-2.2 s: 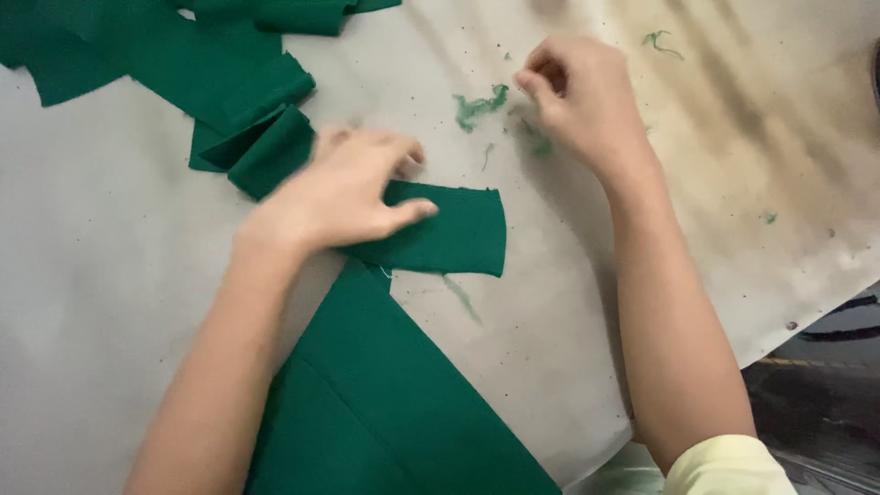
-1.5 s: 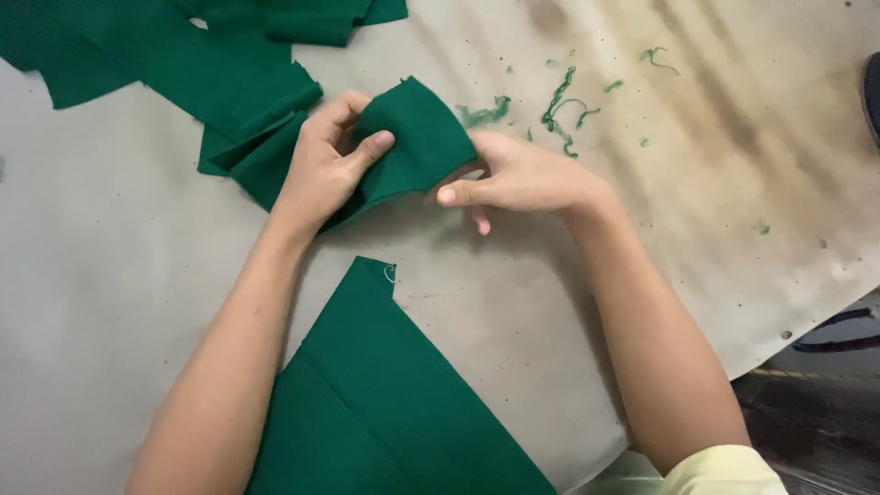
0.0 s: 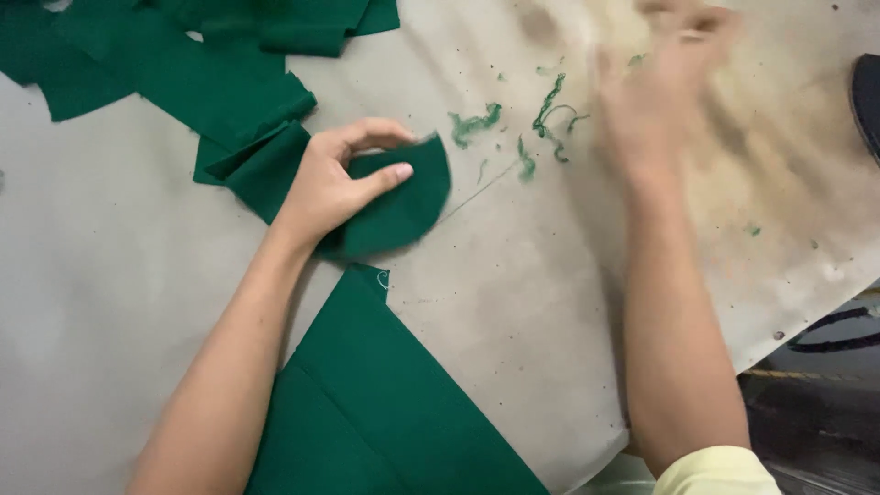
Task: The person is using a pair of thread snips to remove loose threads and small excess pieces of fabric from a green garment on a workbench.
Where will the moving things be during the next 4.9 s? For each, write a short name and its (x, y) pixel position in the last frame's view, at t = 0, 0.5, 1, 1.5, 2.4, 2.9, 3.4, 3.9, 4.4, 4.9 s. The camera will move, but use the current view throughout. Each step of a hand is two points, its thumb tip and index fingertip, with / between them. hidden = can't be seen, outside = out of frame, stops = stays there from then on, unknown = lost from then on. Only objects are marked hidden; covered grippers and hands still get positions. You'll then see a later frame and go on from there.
green fabric strip: (374, 217) (377, 225) (374, 225) (377, 228) (377, 218) (378, 221) (375, 228) (375, 228) (378, 223) (359, 235)
left hand: (410, 166)/(412, 142) (414, 178)/(422, 157) (416, 176)/(419, 164) (416, 183)/(421, 170) (414, 174)/(405, 174) (417, 176)/(407, 178) (418, 188)/(402, 192) (415, 190)/(411, 184) (416, 185)/(408, 183) (409, 193)/(378, 196)
right hand: (622, 49)/(656, 16) (430, 157)/(428, 158) (471, 100)/(476, 116) (524, 52)/(505, 89) (451, 102)/(450, 137) (467, 77)/(459, 115) (495, 60)/(494, 103) (431, 180)/(426, 155) (464, 80)/(453, 126) (589, 21)/(577, 69)

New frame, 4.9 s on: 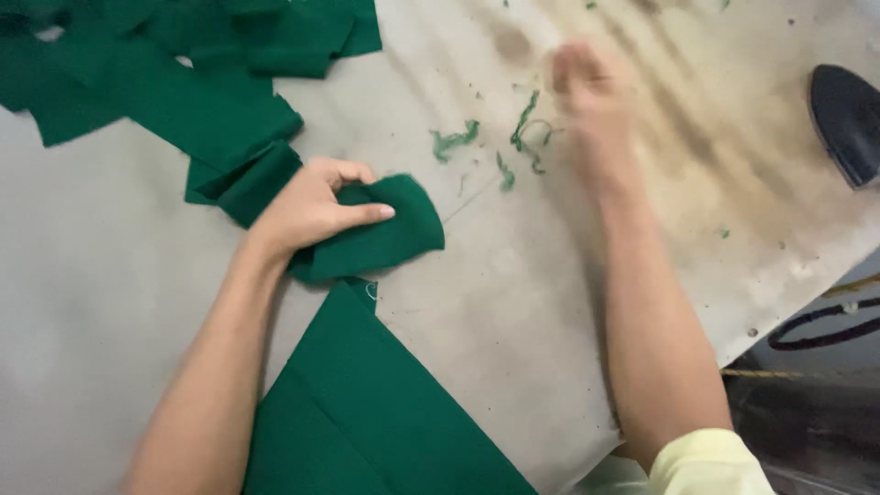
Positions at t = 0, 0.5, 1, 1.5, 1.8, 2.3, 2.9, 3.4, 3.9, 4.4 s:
green fabric strip: (351, 247) (346, 210) (316, 185) (312, 178) (322, 181) (326, 189) (321, 185) stops
long green thread: (474, 197) (449, 185) (402, 165) (452, 131) (480, 112) (385, 212) (453, 124) (476, 151) (386, 185) (465, 115)
left hand: (398, 207)/(368, 211) (374, 155)/(373, 150) (316, 114)/(314, 113) (307, 106)/(300, 105) (321, 115)/(307, 103) (327, 123)/(324, 121) (319, 118)/(317, 116) (330, 119)/(332, 111) stops
right hand: (559, 46)/(551, 88) (462, 114)/(463, 121) (425, 174)/(422, 183) (868, 101)/(854, 91) (610, 42)/(624, 10) (374, 170)/(368, 183) (533, 108)/(526, 103) (805, 58)/(854, 21) (384, 205)/(386, 186) (555, 62)/(575, 90)

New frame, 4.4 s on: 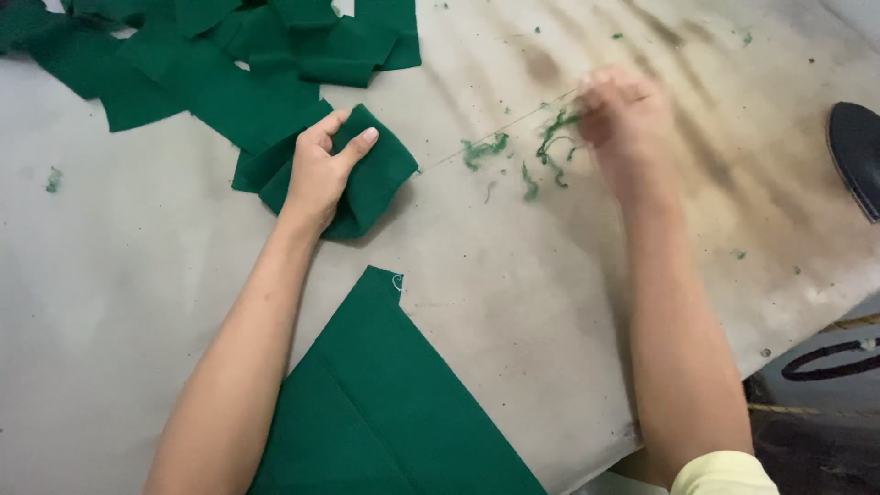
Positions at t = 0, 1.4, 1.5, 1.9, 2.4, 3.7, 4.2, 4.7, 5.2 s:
green fabric strip: (357, 188) (357, 190) (358, 191) (358, 190) (357, 189) (322, 183) (321, 190) (313, 188) (313, 185)
yellow-handled thread snips: (686, 338) (686, 338) (686, 338) (686, 338) (686, 338) (686, 338) (686, 338) (686, 338) (504, 269)
long green thread: (498, 131) (420, 195) (434, 188) (434, 188) (459, 182) (565, 134) (564, 144) stops
left hand: (376, 129)/(376, 126) (377, 131)/(377, 128) (377, 130)/(376, 127) (376, 129)/(375, 127) (378, 128)/(377, 123) (398, 154)/(412, 145) (430, 183)/(430, 179) (427, 214)/(431, 182) (422, 184)/(422, 183)
right hand: (585, 87)/(603, 113) (427, 199)/(428, 214) (456, 175)/(455, 192) (447, 185)/(444, 164) (471, 147)/(466, 157) (714, 111)/(692, 98) (737, 58)/(737, 68) (676, 325)/(712, 309) (536, 239)/(536, 237)

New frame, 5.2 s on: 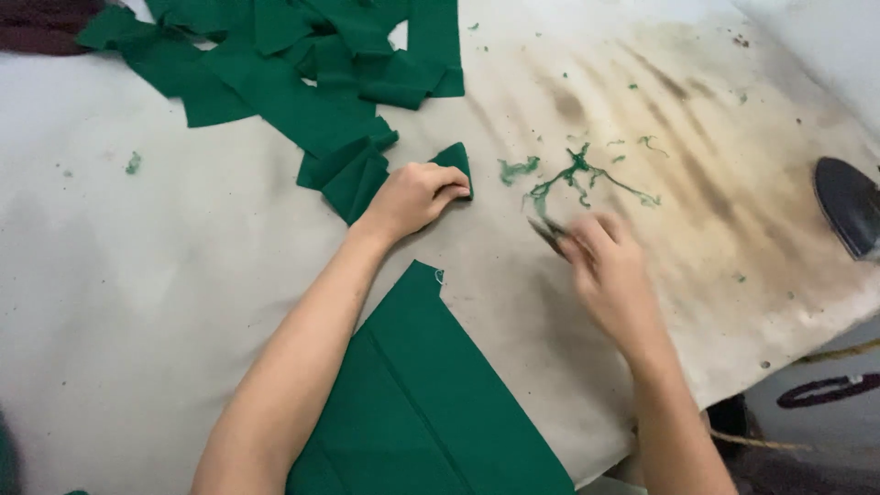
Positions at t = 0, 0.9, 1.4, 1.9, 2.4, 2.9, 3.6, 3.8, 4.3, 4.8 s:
green fabric strip: (374, 183) (379, 181) (381, 182) (380, 181) (394, 197) (388, 198) (390, 199) (387, 199) (402, 182) (402, 182)
yellow-handled thread snips: (561, 245) (510, 195) (513, 197) (512, 191) (583, 164) (612, 156) (600, 161) (611, 160) (699, 150) (757, 147)
left hand: (466, 191)/(465, 190) (466, 184)/(464, 184) (467, 184)/(469, 186) (463, 182)/(468, 184) (533, 237)/(555, 212) (375, 157)/(352, 146) (375, 127)/(372, 130) (367, 120)/(366, 127) (521, 148)/(516, 151) (463, 147)/(448, 104)
right hand: (567, 242)/(566, 241) (485, 207)/(492, 209) (485, 204)/(489, 213) (485, 200)/(491, 211) (556, 156)/(556, 174) (582, 148)/(582, 168) (556, 156)/(560, 173) (562, 152)/(564, 168) (626, 129)/(623, 158) (668, 123)/(664, 147)

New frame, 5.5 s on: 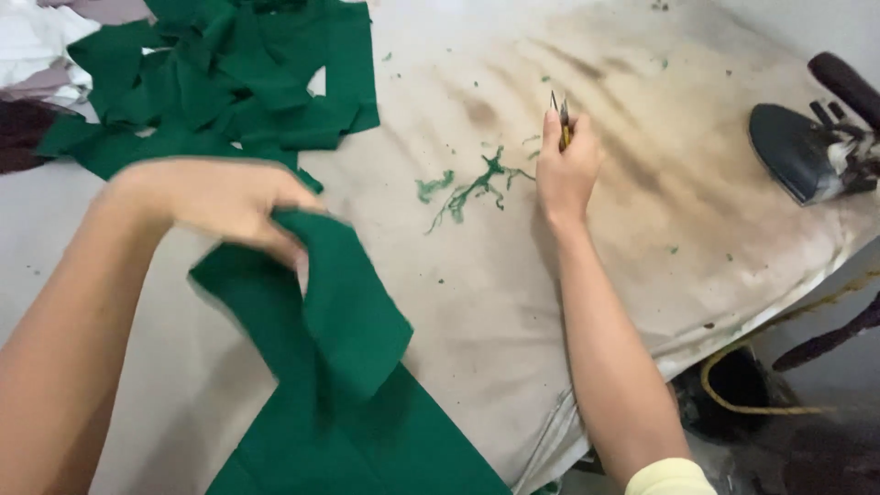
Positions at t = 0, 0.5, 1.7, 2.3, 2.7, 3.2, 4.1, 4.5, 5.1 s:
yellow-handled thread snips: (564, 131) (564, 130) (374, 298) (388, 263) (396, 267) (374, 279) (310, 356) (293, 342) (321, 335)
green garment with seams: (357, 443) (357, 443) outside outside outside outside outside outside outside
short green thread: hidden hidden hidden hidden hidden (280, 363) (231, 349) (208, 373) (241, 322)
left hand: (302, 249)/(314, 241) (342, 296)/(336, 263) (321, 361)/(318, 369) (333, 383)/(354, 347) (304, 372)/(323, 365) (249, 354)/(259, 337) (218, 338)/(220, 340) (248, 353)/(249, 354) (310, 363)/(305, 342)
right hand: (555, 114)/(554, 135) (551, 113)/(553, 132) (349, 316)/(334, 310) (349, 304)/(352, 274) (356, 305)/(344, 252) (342, 295)/(332, 279) (288, 367)/(301, 352) (286, 353)/(298, 347) (309, 347)/(319, 326)

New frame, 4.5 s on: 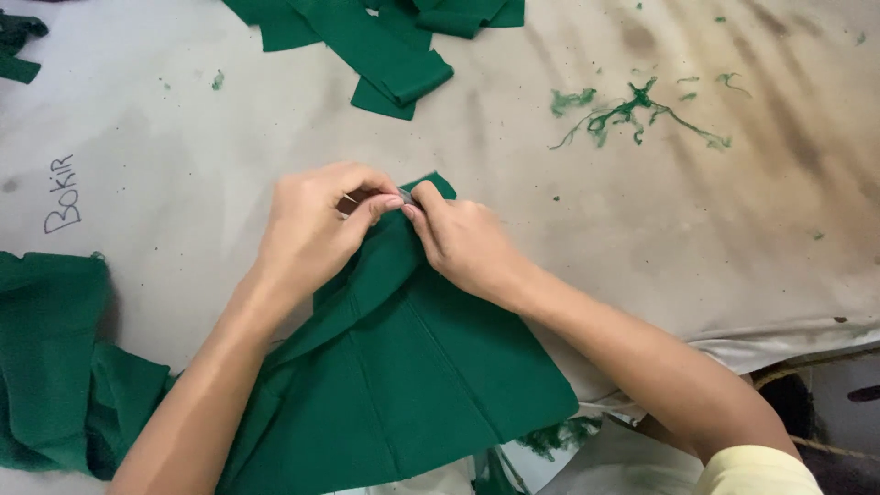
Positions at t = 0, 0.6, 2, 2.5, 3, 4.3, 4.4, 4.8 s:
yellow-handled thread snips: (417, 205) (445, 206) (436, 218) (441, 220) (454, 217) (441, 227) (442, 226) (456, 210)
green garment with seams: (385, 364) (382, 371) (396, 356) (396, 357) (396, 353) (398, 348) stops
short green thread: (352, 199) (389, 172) stops
left hand: (391, 192)/(393, 193) (428, 229)/(422, 211) (424, 234)/(411, 189) (424, 233)/(406, 191) (419, 228)/(396, 189) (418, 229)/(394, 197) stops
right hand: (410, 211)/(417, 212) (432, 213)/(443, 198) (446, 234)/(449, 221) (446, 233)/(455, 231) (449, 222)/(457, 223) (446, 223)/(436, 242) (449, 222)/(438, 242) (458, 209)/(451, 235)

